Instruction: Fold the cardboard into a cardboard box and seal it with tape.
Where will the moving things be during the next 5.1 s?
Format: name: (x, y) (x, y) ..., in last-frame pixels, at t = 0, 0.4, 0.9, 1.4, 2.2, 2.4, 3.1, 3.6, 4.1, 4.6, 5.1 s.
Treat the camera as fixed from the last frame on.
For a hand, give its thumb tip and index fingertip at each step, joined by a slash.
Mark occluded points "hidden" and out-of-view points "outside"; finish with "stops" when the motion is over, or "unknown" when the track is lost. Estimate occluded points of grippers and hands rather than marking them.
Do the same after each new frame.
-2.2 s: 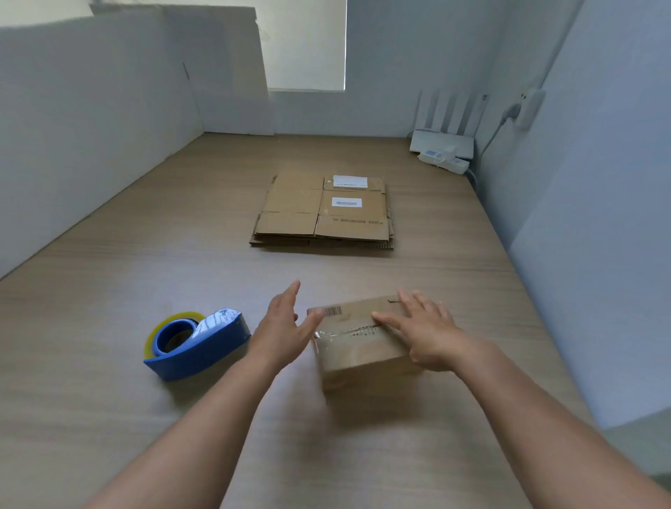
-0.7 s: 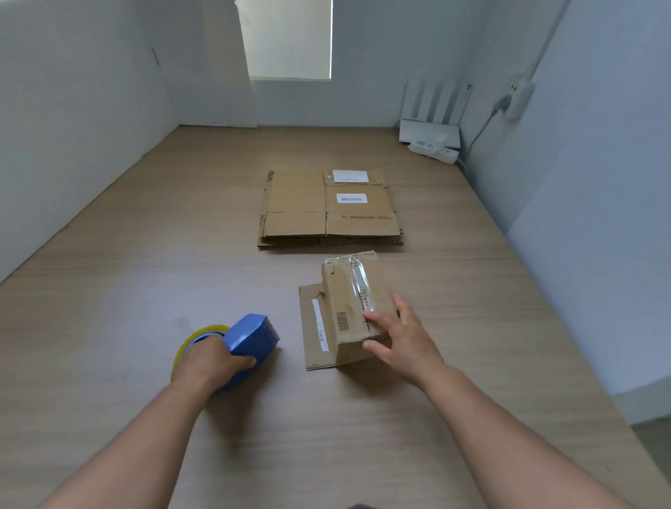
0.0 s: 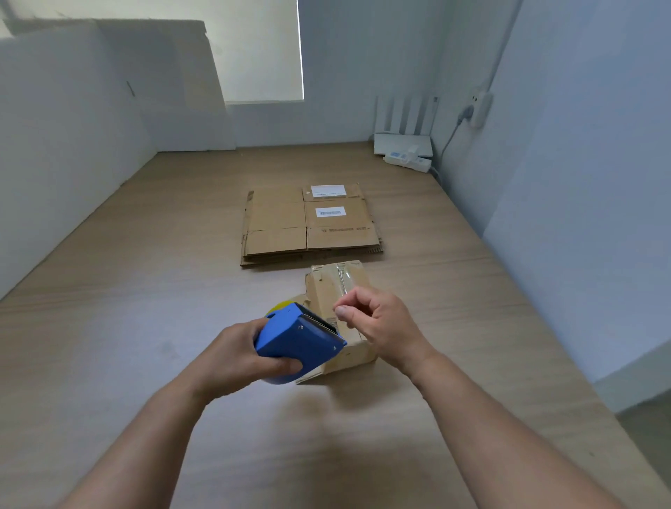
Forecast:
small cardboard box with barcode: (342, 315) (342, 315) (342, 315) (342, 315) (347, 315) (338, 316) (329, 316) (329, 315) (329, 317) (332, 308) (326, 312)
blue tape dispenser with yellow roll: (295, 341) (291, 334) (242, 362) (251, 355) (228, 373) (206, 379) (201, 387) stops
left hand: (296, 364)/(295, 338) (312, 339)/(289, 333) (281, 344)/(242, 357) (289, 339)/(251, 344) (254, 352)/(231, 354) (229, 367)/(211, 375) (321, 333)/(315, 327) (322, 333)/(319, 347) (314, 354)/(314, 348) (310, 341)/(303, 306) (306, 341)/(303, 327)
right hand: (338, 310)/(336, 314) (366, 299)/(365, 304) (401, 327)/(399, 339) (391, 336)/(390, 344) (386, 325)/(395, 338) (372, 329)/(374, 334) (368, 324)/(373, 342) (358, 322)/(377, 340) (360, 344)/(371, 342) (362, 342)/(358, 315) (358, 342)/(361, 335)

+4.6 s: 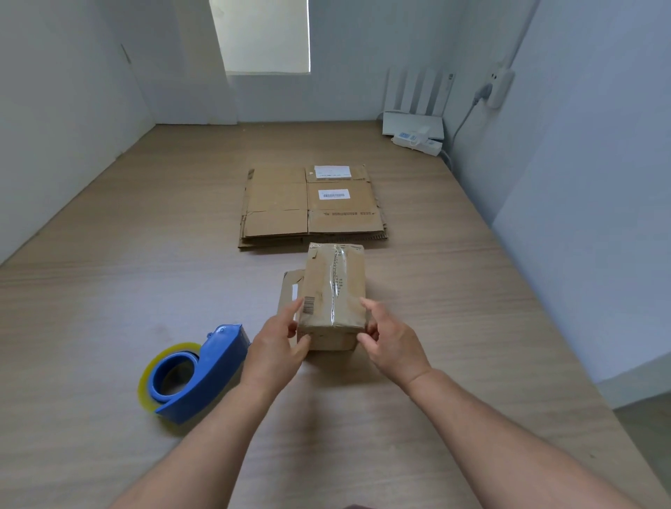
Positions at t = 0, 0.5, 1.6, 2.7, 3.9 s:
small cardboard box with barcode: (331, 297) (325, 300) (340, 342) (333, 316) (331, 321)
left hand: (308, 330)/(302, 294) (303, 330)/(301, 315) (313, 285)/(307, 303) (300, 327)/(291, 315) (296, 331)/(293, 320)
right hand: (361, 333)/(359, 305) (358, 333)/(361, 326) (366, 271)/(363, 314) (363, 313)/(374, 294) (358, 298)/(370, 295)

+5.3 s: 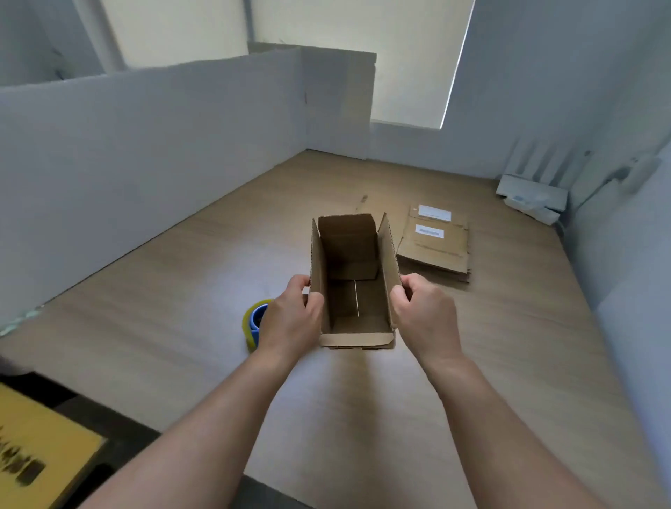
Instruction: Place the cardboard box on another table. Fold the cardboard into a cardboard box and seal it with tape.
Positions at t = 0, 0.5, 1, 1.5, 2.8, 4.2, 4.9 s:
small cardboard box with barcode: (353, 283) (122, 392) hidden hidden hidden hidden hidden
left hand: (309, 290)/(315, 279) (114, 396)/(96, 381) outside unknown
right hand: (402, 284)/(393, 293) (215, 335)/(210, 338) outside outside outside outside (409, 412)/(405, 409)

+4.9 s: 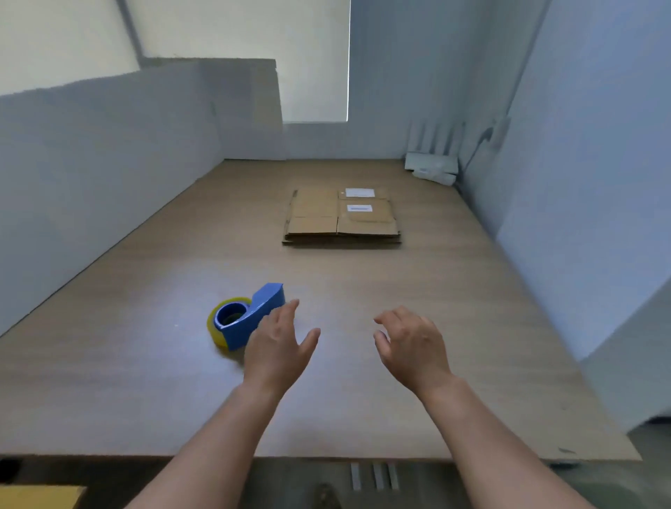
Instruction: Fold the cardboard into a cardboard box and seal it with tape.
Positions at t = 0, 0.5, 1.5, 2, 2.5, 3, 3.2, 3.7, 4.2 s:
larger cardboard box with printed flaps: (342, 213) (342, 213) (342, 210) (367, 218) (374, 214) (372, 263) (373, 264) (375, 258) (361, 262)
left hand: (315, 322)/(293, 293) (314, 239)/(291, 217) (327, 240)/(298, 225) (319, 204)/(309, 210) (333, 203)/(334, 212) (321, 231)/(322, 230) (346, 221)/(343, 200) (334, 204)/(357, 235) (346, 248)/(321, 224)
right hand: (383, 334)/(379, 336) (389, 247)/(397, 234) (380, 213)/(397, 226) (418, 204)/(431, 209) (439, 205)/(432, 210) (417, 208)/(419, 213) (390, 210)/(413, 232) (417, 222)/(408, 230) (394, 247)/(411, 214)

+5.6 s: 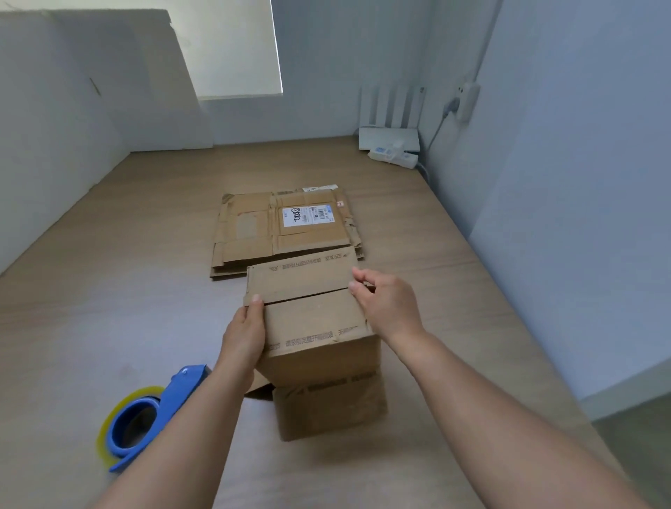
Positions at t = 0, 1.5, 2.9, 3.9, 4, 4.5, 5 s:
blue tape dispenser with yellow roll: (152, 418) (152, 418) (238, 359) (282, 359) (281, 356) (234, 349) (238, 339)
larger cardboard box with printed flaps: (315, 338) (321, 373) stops
left hand: (254, 295)/(259, 304) (292, 357)/(270, 321) (251, 376)/(243, 359) (291, 379)/(281, 355) (296, 369)/(280, 351) (267, 336)/(231, 337) (269, 332)/(235, 337)
right hand: (352, 278)/(353, 264) (355, 334)/(354, 311) (346, 339)/(355, 311) (336, 329)/(334, 338) (342, 323)/(340, 335) (380, 312)/(377, 326) (394, 314)/(383, 319)

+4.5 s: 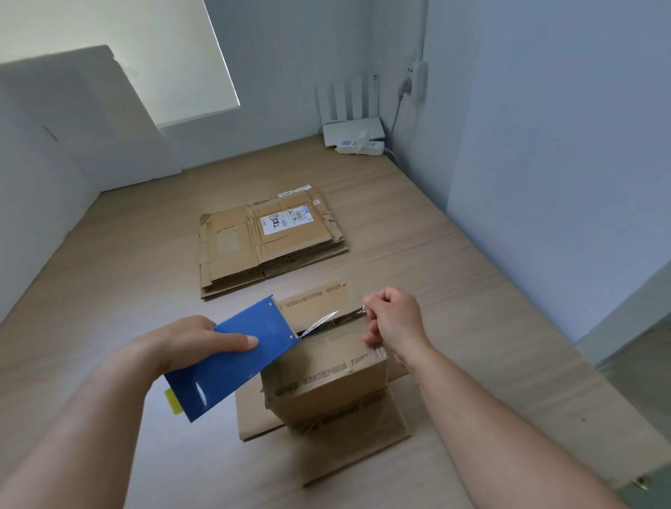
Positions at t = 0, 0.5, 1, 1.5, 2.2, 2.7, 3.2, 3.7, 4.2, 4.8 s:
blue tape dispenser with yellow roll: (231, 359) (230, 346) (246, 346) (235, 351) (238, 350) (233, 353) (201, 348) (135, 379) (164, 393) (146, 431)
left hand: (261, 340)/(227, 349) (257, 333)/(231, 348) (273, 325)/(243, 339) (262, 329)/(234, 346) (269, 329)/(240, 344) (267, 329)/(241, 346) (226, 339)/(222, 352) (167, 374)/(167, 389) (202, 375)/(187, 378) (193, 391)/(170, 385)
right hand: (368, 296)/(367, 310) (382, 296)/(373, 303) (371, 289)/(371, 300) (372, 285)/(364, 299) (379, 303)/(373, 311) (380, 311)/(379, 327) (353, 302)/(363, 322) (353, 301)/(360, 320) (354, 300)/(365, 319) (353, 301)/(362, 324)

